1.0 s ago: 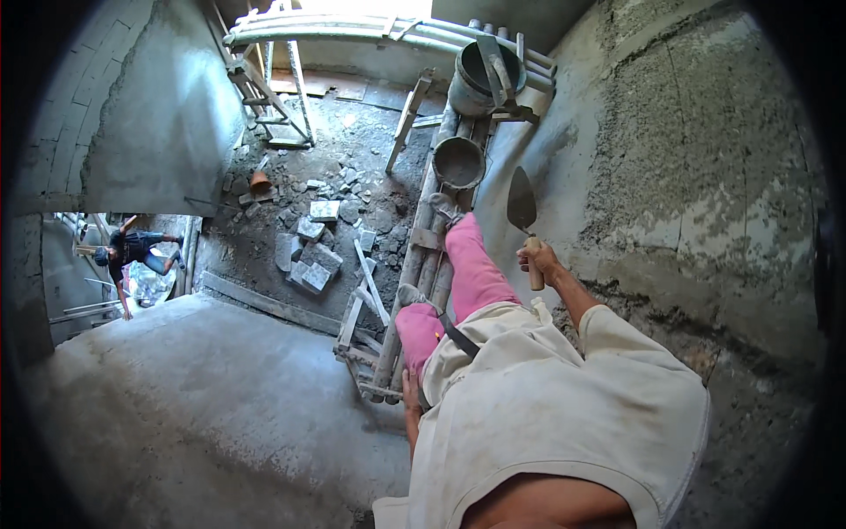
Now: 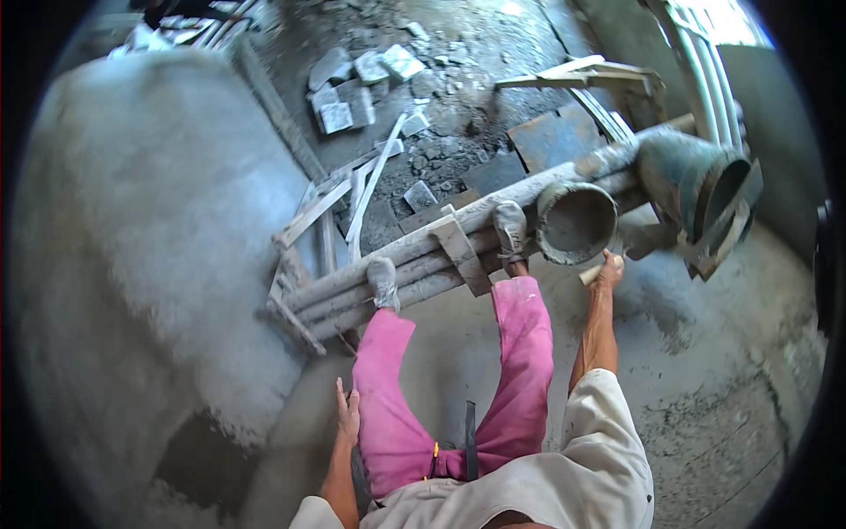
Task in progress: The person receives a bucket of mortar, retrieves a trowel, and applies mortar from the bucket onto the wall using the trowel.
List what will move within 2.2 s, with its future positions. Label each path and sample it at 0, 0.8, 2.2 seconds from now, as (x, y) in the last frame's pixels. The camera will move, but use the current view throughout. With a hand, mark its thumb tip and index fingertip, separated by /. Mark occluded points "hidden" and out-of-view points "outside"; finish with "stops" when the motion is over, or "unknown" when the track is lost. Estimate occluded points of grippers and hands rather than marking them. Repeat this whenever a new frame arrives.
trowel with wooden handle: (634, 246) (647, 269) (199, 339)
small mortar bucket: (575, 222) (576, 220) (252, 352)
left hand: (358, 393)/(338, 381) (348, 407)/(350, 407) outside
right hand: (606, 250)/(611, 254) (629, 258)/(626, 265) (235, 362)/(236, 347)

